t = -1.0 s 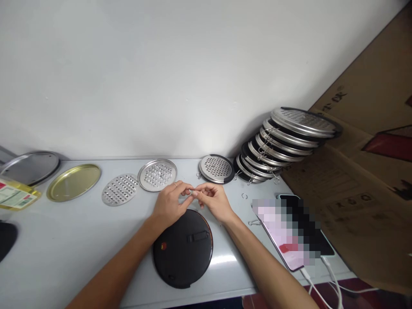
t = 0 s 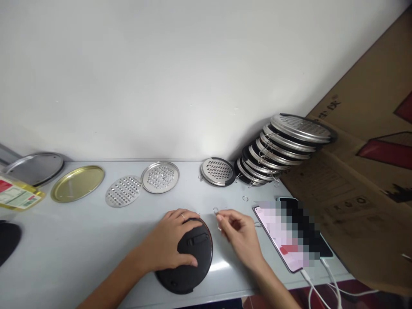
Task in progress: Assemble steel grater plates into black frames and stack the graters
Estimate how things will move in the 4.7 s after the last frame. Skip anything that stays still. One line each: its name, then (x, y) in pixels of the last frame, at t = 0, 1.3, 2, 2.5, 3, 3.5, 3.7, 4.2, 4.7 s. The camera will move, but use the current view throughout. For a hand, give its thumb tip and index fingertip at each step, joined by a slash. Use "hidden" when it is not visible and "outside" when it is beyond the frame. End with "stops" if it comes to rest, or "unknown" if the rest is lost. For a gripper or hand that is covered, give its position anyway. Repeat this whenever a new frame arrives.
round grater with black frame: (184, 254) (176, 259) (175, 258) (174, 261) (173, 261) (172, 261) (171, 262) stops
small wire ring with hook: (216, 212) (194, 225) (195, 225) (194, 227) (194, 228) (193, 228) (193, 229) (193, 233) (195, 236)
left hand: (194, 265)/(205, 226) (189, 220)/(194, 224) (189, 220)/(192, 225) (190, 221)/(192, 225) (190, 222)/(192, 227) (190, 224)/(190, 230) (189, 224)/(189, 231) (190, 228)/(189, 234) (191, 229)/(192, 235)
right hand: (217, 215)/(216, 218) (200, 232)/(189, 226) (201, 235)/(191, 228) (201, 235)/(191, 230) (199, 237)/(192, 236) (199, 239)/(193, 242) (199, 239)/(194, 244) (200, 242)/(193, 245) (199, 245)/(198, 255)

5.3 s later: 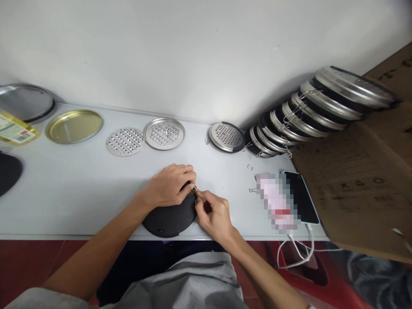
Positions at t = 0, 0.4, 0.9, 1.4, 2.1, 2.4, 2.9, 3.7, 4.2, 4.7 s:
round grater with black frame: (171, 209) (171, 209) (170, 209) (169, 209) (171, 208) (170, 207) (166, 213) (227, 152) (230, 131) (230, 131)
left hand: (194, 183)/(192, 187) (193, 181)/(192, 185) (192, 190)/(192, 189) (191, 194)/(194, 189) (190, 195)/(196, 192) (187, 185)/(193, 181) (151, 218)/(156, 188) (158, 193)/(170, 183) (163, 194)/(170, 182) (124, 175)/(120, 158)
right hand: (200, 200)/(195, 204) (200, 200)/(196, 204) (198, 199)/(196, 203) (199, 200)/(195, 198) (208, 191)/(202, 188) (196, 207)/(202, 185) (179, 240)/(178, 217) (242, 156)/(234, 159) (232, 148)/(233, 150) (182, 181)/(181, 161)

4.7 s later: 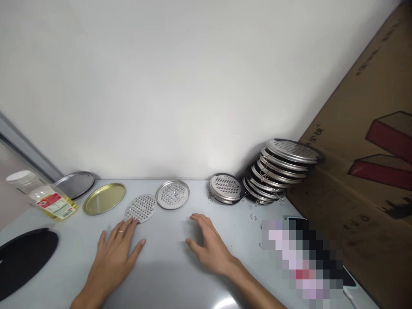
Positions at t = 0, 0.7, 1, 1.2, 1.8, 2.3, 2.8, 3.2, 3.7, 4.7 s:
gold round metal plate: (105, 198) (105, 198) (106, 212) (119, 224) (179, 247) (180, 247) (181, 247) (185, 249) stops
flat toothed steel disc: (140, 209) (140, 209) (133, 224) (163, 245) (220, 286) (227, 263) (226, 262) (227, 254) (201, 243) (189, 247)
left hand: (140, 241)/(138, 222) (106, 224)/(104, 212) (107, 243)/(106, 225) (114, 263)/(116, 242) (165, 286)/(175, 272) (178, 281)/(184, 269) (182, 277)/(186, 273) (185, 279)/(188, 277) (186, 280)/(191, 277) (173, 271)/(172, 260)
right hand: (192, 242)/(189, 220) (137, 269)/(141, 234) (130, 267)/(134, 237) (156, 301)/(158, 267) outside/(227, 303) (236, 291)/(233, 274) (233, 288)/(230, 275) (234, 277)/(232, 262) (209, 266)/(208, 250) (193, 272)/(189, 262)

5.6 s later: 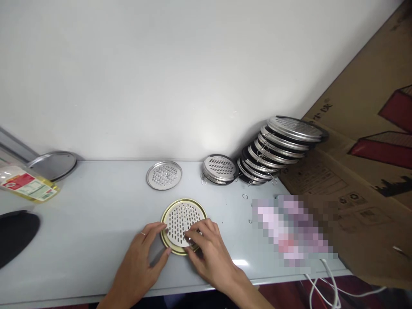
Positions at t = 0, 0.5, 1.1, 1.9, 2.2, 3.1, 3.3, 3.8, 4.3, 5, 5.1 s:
left hand: (165, 245)/(166, 226) (160, 242)/(161, 226) (171, 243)/(170, 227) (175, 251)/(173, 231) (169, 242)/(171, 225) (186, 244)/(187, 208) (187, 242)/(187, 206) (193, 223)/(187, 203) (194, 231)/(188, 208) (190, 236)/(184, 214) (188, 238)/(180, 218)
right hand: (190, 247)/(183, 239) (184, 254)/(180, 233) (180, 258)/(178, 233) (184, 256)/(179, 232) (195, 253)/(193, 231) (197, 254)/(196, 234) (198, 253)/(195, 234) (196, 253)/(195, 233) (196, 252)/(197, 232) (199, 256)/(200, 236) (206, 253)/(203, 232)

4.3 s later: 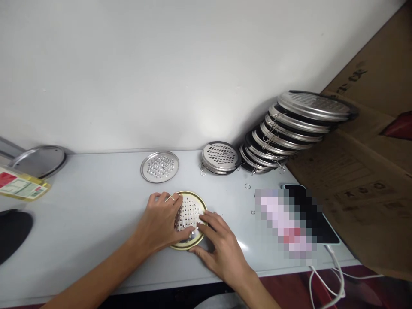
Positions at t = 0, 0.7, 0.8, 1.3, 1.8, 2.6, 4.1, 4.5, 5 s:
gold round metal plate: (185, 221) (184, 225) (185, 226) (184, 233) (183, 233) (185, 234) (175, 203) hidden hidden
flat toothed steel disc: (187, 219) (187, 222) (187, 224) (185, 231) (185, 233) (186, 233) hidden hidden hidden
rimmed slotted steel plate: (160, 167) (160, 167) (160, 167) (160, 167) (160, 167) (160, 167) (193, 228) (189, 219) (193, 220)
left hand: (192, 226)/(184, 201) (187, 231)/(180, 208) (184, 234)/(176, 212) (186, 218)/(193, 208) (191, 225)/(197, 209) (194, 230)/(196, 213) (170, 209)/(175, 210) (172, 204)/(170, 197) (178, 203)/(178, 201)
right hand: (193, 247)/(195, 227) (197, 251)/(198, 230) (204, 247)/(201, 226) (195, 262)/(194, 233) (196, 266)/(195, 234) (199, 264)/(194, 233) (216, 231)/(216, 212) (209, 218)/(210, 201) (208, 212)/(209, 200)

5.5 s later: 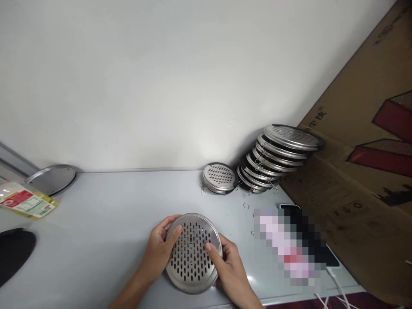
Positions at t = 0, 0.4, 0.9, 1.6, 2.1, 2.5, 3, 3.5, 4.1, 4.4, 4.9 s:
rimmed slotted steel plate: (193, 251) (193, 247) (203, 242) (200, 247) (199, 253) (198, 264) (195, 267) (191, 266) (190, 264) (189, 285) hidden
black round plastic frame: (14, 253) (14, 253) (94, 252) (163, 250) (182, 257) (182, 264) (187, 267) (186, 267) (184, 264) (180, 280) (169, 231)
small metal wire clip: (253, 233) (253, 233) (253, 233) (253, 233) (253, 233) (253, 233) (253, 233) (253, 233) (247, 235) (244, 235) (239, 232)
left hand: (182, 225)/(183, 216) (184, 246)/(188, 239) unknown
right hand: (208, 241)/(201, 239) (207, 247)/(207, 230) (219, 243)/(218, 228) (214, 240)/(213, 228) (208, 248)/(216, 223) (201, 256)/(215, 244) (191, 261)/(198, 224) (186, 259)/(195, 224) (242, 246)/(243, 231) (231, 258)/(229, 241) (236, 248)/(238, 230)

